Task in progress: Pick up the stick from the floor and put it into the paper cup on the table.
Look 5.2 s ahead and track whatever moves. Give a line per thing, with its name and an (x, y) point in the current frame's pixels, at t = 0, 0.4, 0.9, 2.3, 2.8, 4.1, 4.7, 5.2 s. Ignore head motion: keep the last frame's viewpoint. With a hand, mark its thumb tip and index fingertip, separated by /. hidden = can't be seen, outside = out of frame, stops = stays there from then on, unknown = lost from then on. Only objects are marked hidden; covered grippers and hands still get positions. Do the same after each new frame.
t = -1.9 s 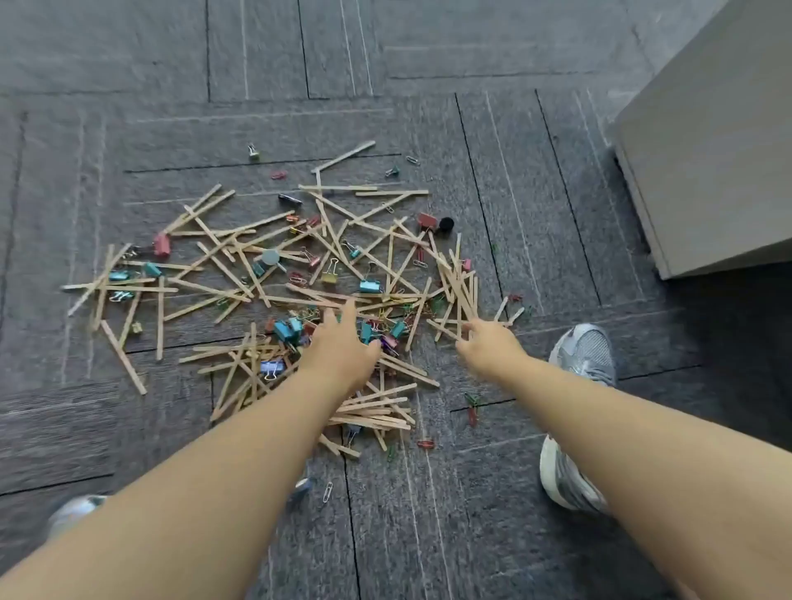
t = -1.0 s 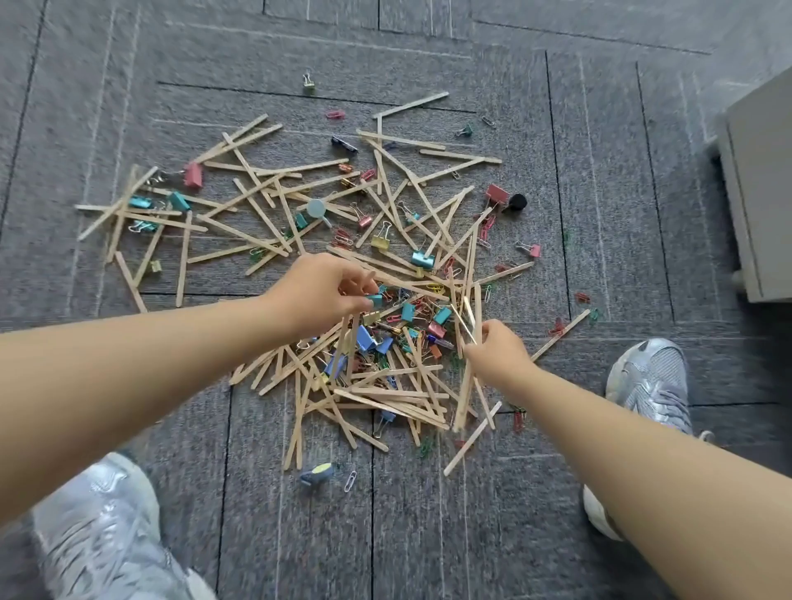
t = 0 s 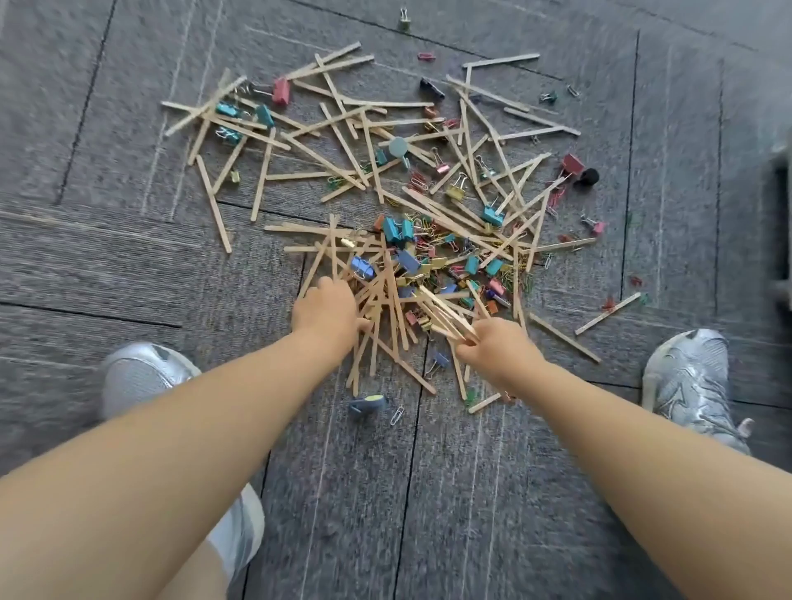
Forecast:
bunch of wooden sticks: (450, 318) (478, 309) (459, 286) (434, 345) (405, 283) (374, 290) (374, 294) (394, 295)
bunch of wooden sticks: (371, 297) (371, 297) (351, 305) (335, 278) (252, 288) (244, 265) (204, 220) (204, 249)
left hand: (368, 317)/(330, 297) (348, 302)/(292, 279) (369, 299)/(330, 293) (316, 290)/(311, 274) (258, 305)/(260, 320) (250, 292)/(247, 304) (244, 253)/(223, 256) (219, 267)/(227, 283)
right hand: (457, 343)/(472, 357) (470, 312)/(467, 333) (447, 297)/(439, 297) (420, 351)/(426, 368) (394, 278)/(398, 291) (346, 293)/(362, 317) (357, 301)/(359, 316) (375, 288)/(370, 295)

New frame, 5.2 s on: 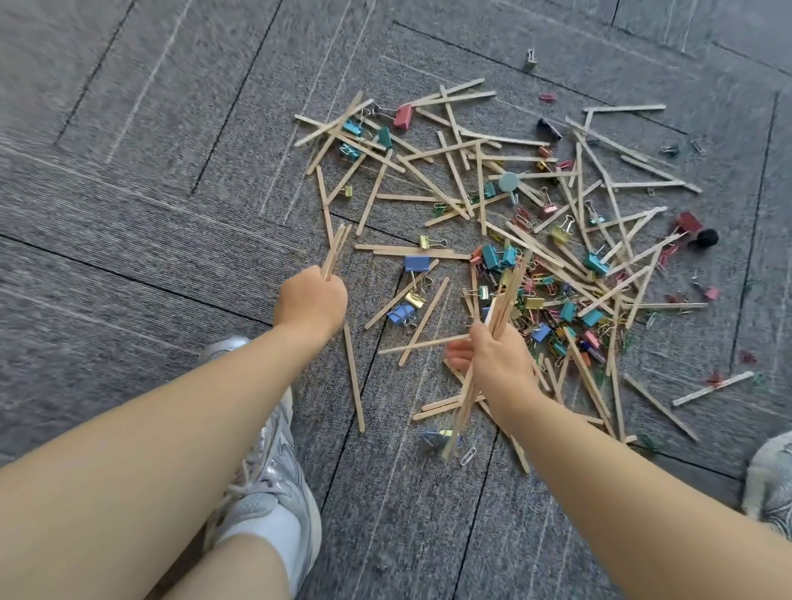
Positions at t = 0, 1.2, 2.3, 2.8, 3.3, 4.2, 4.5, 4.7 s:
bunch of wooden sticks: (493, 332) (512, 346) (551, 346) (585, 364) (607, 371) (634, 386) (638, 390) (635, 417)
bunch of wooden sticks: (333, 260) (400, 279) (480, 327) (474, 340) (466, 347) (553, 355) (578, 365) (590, 369)
left hand: (324, 275)/(326, 291) (403, 288)/(377, 295) (524, 328)/(506, 342) (498, 331)/(497, 354) (492, 344)/(494, 359) (557, 383)/(535, 388) (587, 387)/(554, 397) (594, 393)/(565, 400)
right hand: (473, 321)/(466, 327) (495, 350)/(488, 358) (523, 323)/(515, 328) (560, 336)/(540, 346) (574, 372)/(576, 359) (610, 378)/(644, 387) (627, 386)/(651, 392) (618, 423)/(630, 444)

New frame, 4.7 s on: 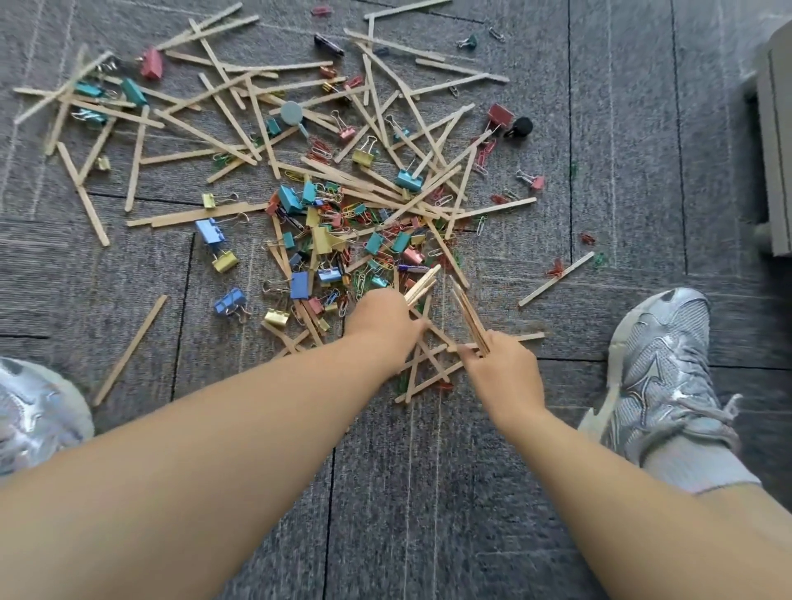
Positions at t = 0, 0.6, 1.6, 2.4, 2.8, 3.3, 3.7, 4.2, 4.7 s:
bunch of wooden sticks: (476, 328) (502, 331) (492, 279) (418, 261) (270, 217) (199, 66) (166, 160) (222, 107) (252, 142)
bunch of wooden sticks: (417, 291) (365, 297) (421, 340) (296, 260) (174, 246) (13, 230) (83, 166) (98, 174) (102, 192)
left hand: (431, 315)/(397, 330) (365, 316)/(367, 335) (393, 355)/(394, 352) (323, 217)/(321, 245) (196, 212)/(196, 233) (30, 209)/(34, 225) (126, 180)/(67, 197) (114, 191)/(115, 209) (112, 184)/(102, 171)
right hand: (461, 339)/(477, 357) (495, 343)/(505, 351) (479, 286)/(486, 280) (391, 286)/(395, 285) (243, 238)/(254, 253) (212, 91)/(204, 61) (220, 183)/(200, 158) (205, 138)/(217, 154) (224, 131)/(223, 149)

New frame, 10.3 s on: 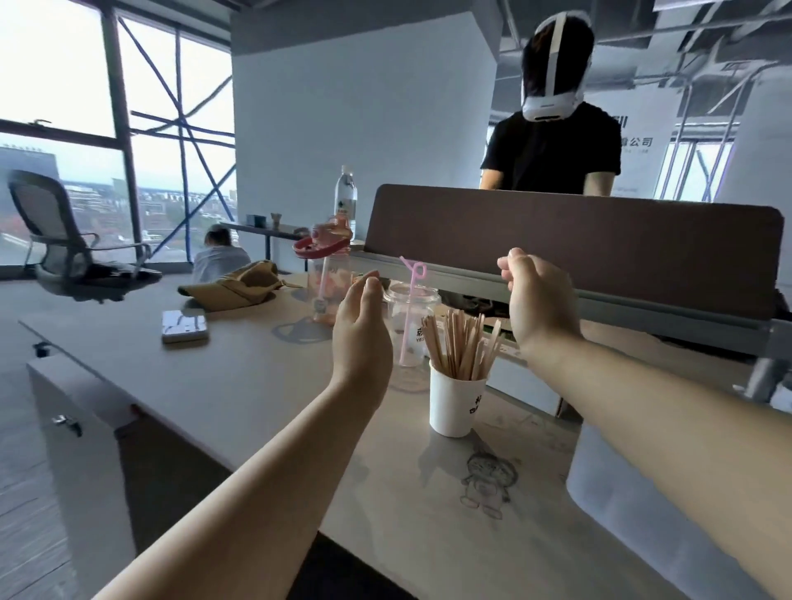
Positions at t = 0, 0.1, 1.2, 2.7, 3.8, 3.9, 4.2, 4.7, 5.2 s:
left hand: (372, 277)/(387, 270) (327, 280)/(343, 269) unknown
right hand: (514, 245)/(490, 266) (518, 234)/(491, 255) outside outside unknown

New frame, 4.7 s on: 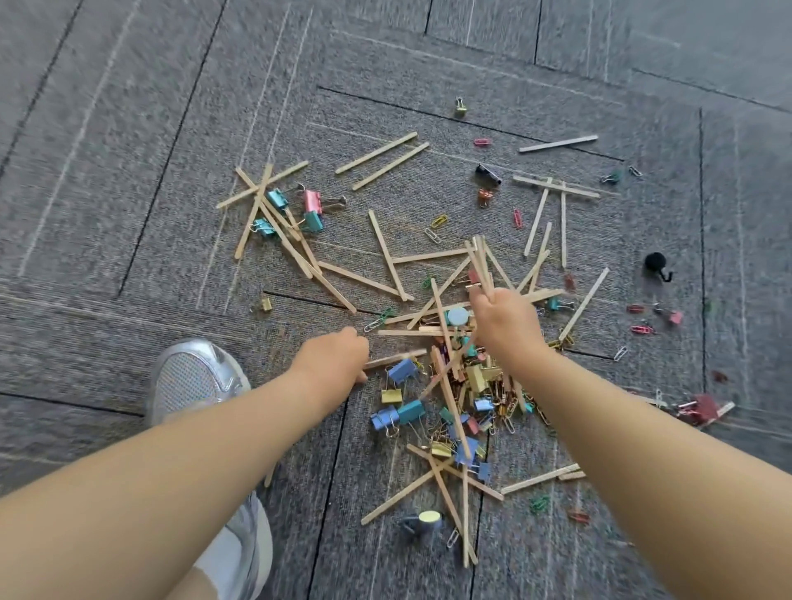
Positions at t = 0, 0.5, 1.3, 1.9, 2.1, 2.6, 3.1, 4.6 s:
small bunch of wooden sticks: (483, 275) (405, 311) (372, 230) (340, 319) (344, 292) (386, 242) (433, 242) (455, 392)
few wooden sticks: (386, 360) (349, 324) (285, 299) (308, 319) (306, 331) (288, 248) (270, 238) (376, 370)
left hand: (366, 370)/(353, 354) (335, 326)/(337, 325) (288, 319)/(273, 296) (288, 366)/(276, 339) (272, 375)/(272, 342) (279, 273)/(284, 270) (290, 267)/(265, 272) (372, 376)/(351, 396)
right hand: (473, 283)/(474, 320) (408, 342)/(422, 317) (366, 250)/(398, 249) (366, 328)/(382, 324) (369, 313)/(381, 319) (394, 260)/(403, 267) (424, 256)/(433, 270) (457, 396)/(462, 416)

